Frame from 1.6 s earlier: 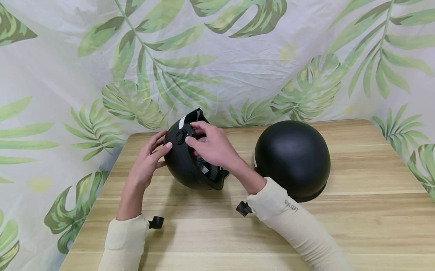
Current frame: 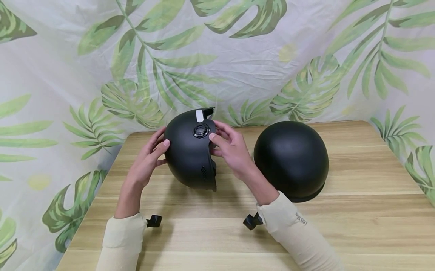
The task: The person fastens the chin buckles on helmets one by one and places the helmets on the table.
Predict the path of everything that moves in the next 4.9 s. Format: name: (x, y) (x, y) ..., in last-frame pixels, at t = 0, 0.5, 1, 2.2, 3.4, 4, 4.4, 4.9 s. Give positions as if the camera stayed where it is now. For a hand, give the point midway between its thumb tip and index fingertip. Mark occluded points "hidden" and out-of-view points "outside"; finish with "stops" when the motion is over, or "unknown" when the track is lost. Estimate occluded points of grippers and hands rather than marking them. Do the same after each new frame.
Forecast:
black helmet: (192, 149) (193, 149) (192, 148) (199, 147) (192, 149) (195, 152) (197, 155) (198, 158)
left hand: (160, 133) (162, 134) (160, 133) (165, 135) (158, 137) (164, 138) (167, 139) (167, 141)
right hand: (202, 128) (208, 128) (210, 130) (217, 128) (207, 142) (206, 142) (208, 143) (209, 145)

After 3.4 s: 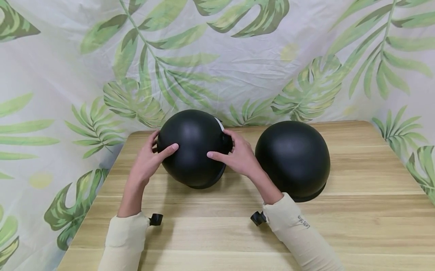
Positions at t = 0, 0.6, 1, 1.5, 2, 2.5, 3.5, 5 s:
black helmet: (194, 148) (197, 152) (199, 154) stops
left hand: (160, 136) (166, 137) (168, 138) (169, 140) (169, 139) (170, 141) (167, 141) (166, 137)

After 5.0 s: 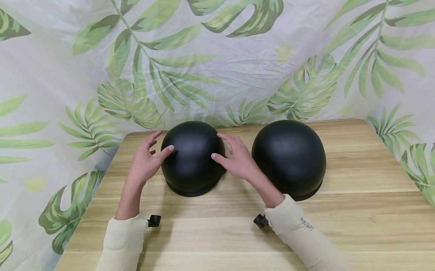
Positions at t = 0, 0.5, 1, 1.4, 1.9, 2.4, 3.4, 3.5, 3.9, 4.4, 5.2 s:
black helmet: (289, 160) (289, 160) (289, 160) (289, 160) (289, 160) (289, 160) (284, 158) (285, 157) (285, 157) (284, 156) (283, 151)
left hand: (162, 139) (174, 134) (201, 131) (220, 126) (234, 123) (240, 127) (251, 141) (251, 141) (252, 142) (252, 139) (251, 135)
right hand: (208, 144) (243, 138) (279, 135) (293, 133) (302, 133) (302, 135) (296, 139) (295, 140) (294, 141) (296, 140) (299, 136)

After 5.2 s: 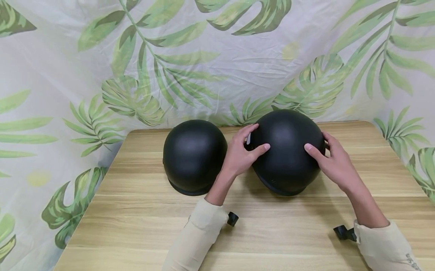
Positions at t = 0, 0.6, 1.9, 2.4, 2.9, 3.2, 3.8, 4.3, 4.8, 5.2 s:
black helmet: (287, 152) (287, 150) (288, 144) (291, 143) (290, 143) (289, 143) (289, 144) (283, 145) (286, 146) (291, 144)
left hand: (255, 135) (253, 132) (255, 130) (260, 133) (263, 130) (266, 131) (271, 134) (279, 143) (270, 140) (256, 135)
right hand: (304, 137) (305, 135) (308, 135) (308, 133) (305, 135) (303, 136) (305, 134) (300, 137) (302, 136) (313, 133)

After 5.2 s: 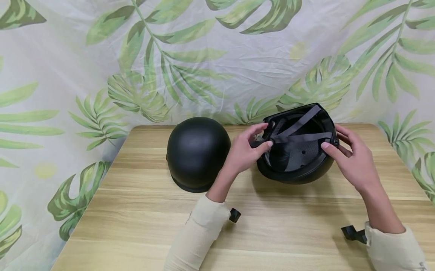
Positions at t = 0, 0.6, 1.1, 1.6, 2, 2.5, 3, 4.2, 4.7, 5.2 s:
black helmet: (296, 144) (303, 143) (309, 145) stops
left hand: (261, 133) (256, 139) (263, 142) (266, 144) (260, 140) (248, 131) (242, 128) (250, 140) (247, 134) (243, 127)
right hand: (319, 134) (331, 137) (331, 141) (334, 142) (342, 140) (315, 137) (274, 129) (266, 138) (270, 132) (279, 130)

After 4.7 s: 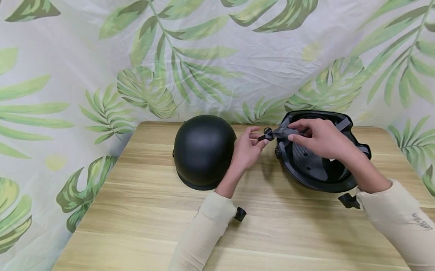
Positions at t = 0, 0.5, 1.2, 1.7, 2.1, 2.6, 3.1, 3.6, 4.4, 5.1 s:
left hand: (255, 134) (252, 127) (254, 125) (253, 123) (248, 121) (251, 122) (247, 119) (243, 116) (250, 117) (287, 123)
right hand: (279, 132) (289, 130) (281, 141) (275, 136) (280, 134) (280, 132) (286, 129) (297, 134) (313, 136) (319, 138)

